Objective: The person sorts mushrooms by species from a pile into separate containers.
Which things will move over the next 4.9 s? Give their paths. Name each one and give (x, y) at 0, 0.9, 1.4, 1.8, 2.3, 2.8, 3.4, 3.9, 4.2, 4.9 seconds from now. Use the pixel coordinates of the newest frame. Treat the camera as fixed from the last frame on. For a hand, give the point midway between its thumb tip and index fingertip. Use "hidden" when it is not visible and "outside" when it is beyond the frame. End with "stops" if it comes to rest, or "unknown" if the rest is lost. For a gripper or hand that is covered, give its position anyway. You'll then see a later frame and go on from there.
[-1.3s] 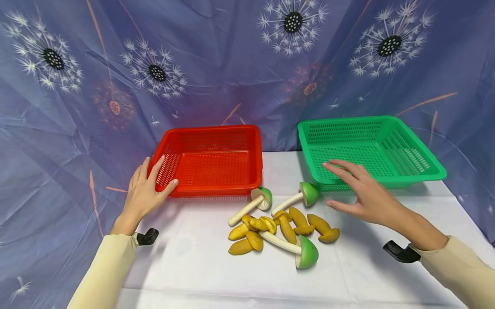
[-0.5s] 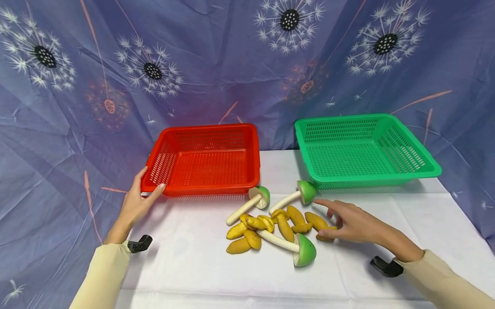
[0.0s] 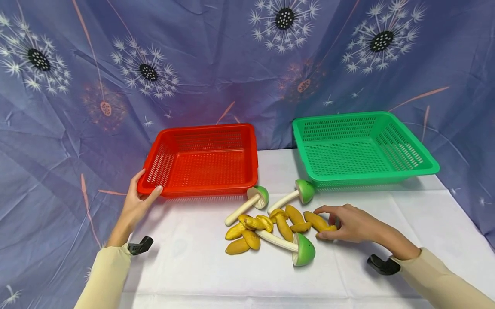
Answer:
yellow mushroom: (320, 225) (323, 211) (315, 174) (289, 146) (256, 137) (229, 140) (214, 144) (215, 152) stops
right hand: (321, 226) (324, 214) (316, 175) (292, 148) (258, 139) (231, 142) (216, 145) (212, 138) (214, 139) (224, 143)

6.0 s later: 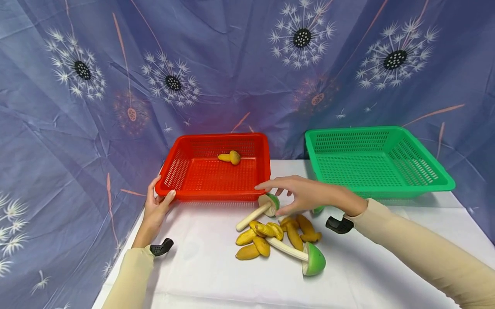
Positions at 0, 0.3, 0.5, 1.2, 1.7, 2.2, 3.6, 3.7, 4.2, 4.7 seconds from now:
yellow mushroom: (270, 230) (270, 230) (270, 230) (269, 231) (269, 230) (266, 221) (244, 158) (239, 156) (225, 154) (222, 156)
right hand: (271, 203) (271, 221) (271, 229) (271, 233) (271, 232) (269, 223) (248, 159) (244, 157) (229, 154) (227, 157)

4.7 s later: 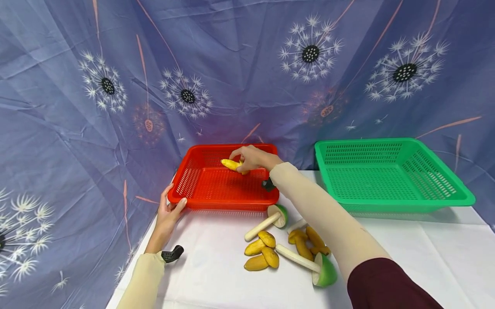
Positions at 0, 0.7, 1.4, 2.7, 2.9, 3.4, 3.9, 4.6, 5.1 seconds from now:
yellow mushroom: (233, 165) (233, 182) stops
right hand: (238, 166) (235, 161) (238, 165) (253, 209) (255, 218) (265, 241) (268, 242) stops

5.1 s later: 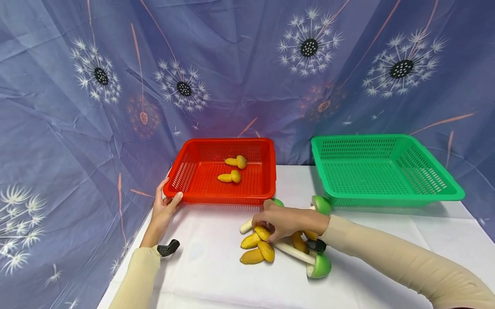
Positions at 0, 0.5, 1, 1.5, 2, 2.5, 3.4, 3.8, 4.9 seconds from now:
yellow mushroom: (255, 238) (255, 235) (255, 234) (255, 226) (251, 207) (246, 185) (234, 161) (230, 160) (238, 170)
right hand: (265, 238) (264, 235) (264, 233) (264, 226) (262, 207) (257, 184) (244, 161) (240, 161) (240, 152)

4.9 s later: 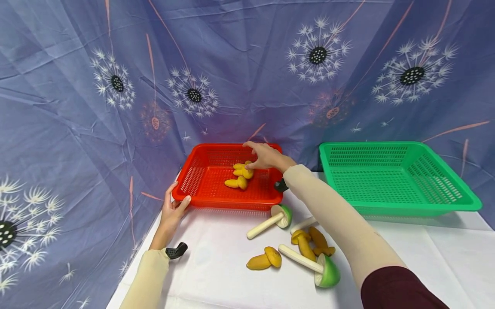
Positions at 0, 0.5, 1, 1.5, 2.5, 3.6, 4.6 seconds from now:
yellow mushroom: (321, 243) (321, 243) (321, 243) (321, 243) (320, 241) (318, 243) (314, 207)
right hand: (248, 157) (252, 157) (268, 177) (300, 216) (322, 243) (322, 243) (320, 209)

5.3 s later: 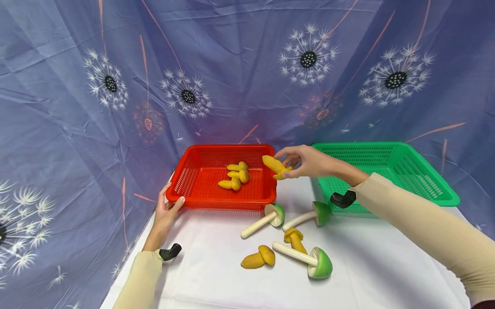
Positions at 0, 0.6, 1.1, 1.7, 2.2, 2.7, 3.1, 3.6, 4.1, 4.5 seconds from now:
yellow mushroom: (277, 167) (247, 157) (235, 155) (215, 176) stops
right hand: (284, 168) (252, 157) (239, 156) (239, 156) (245, 161) (271, 192) (291, 219) (296, 235) stops

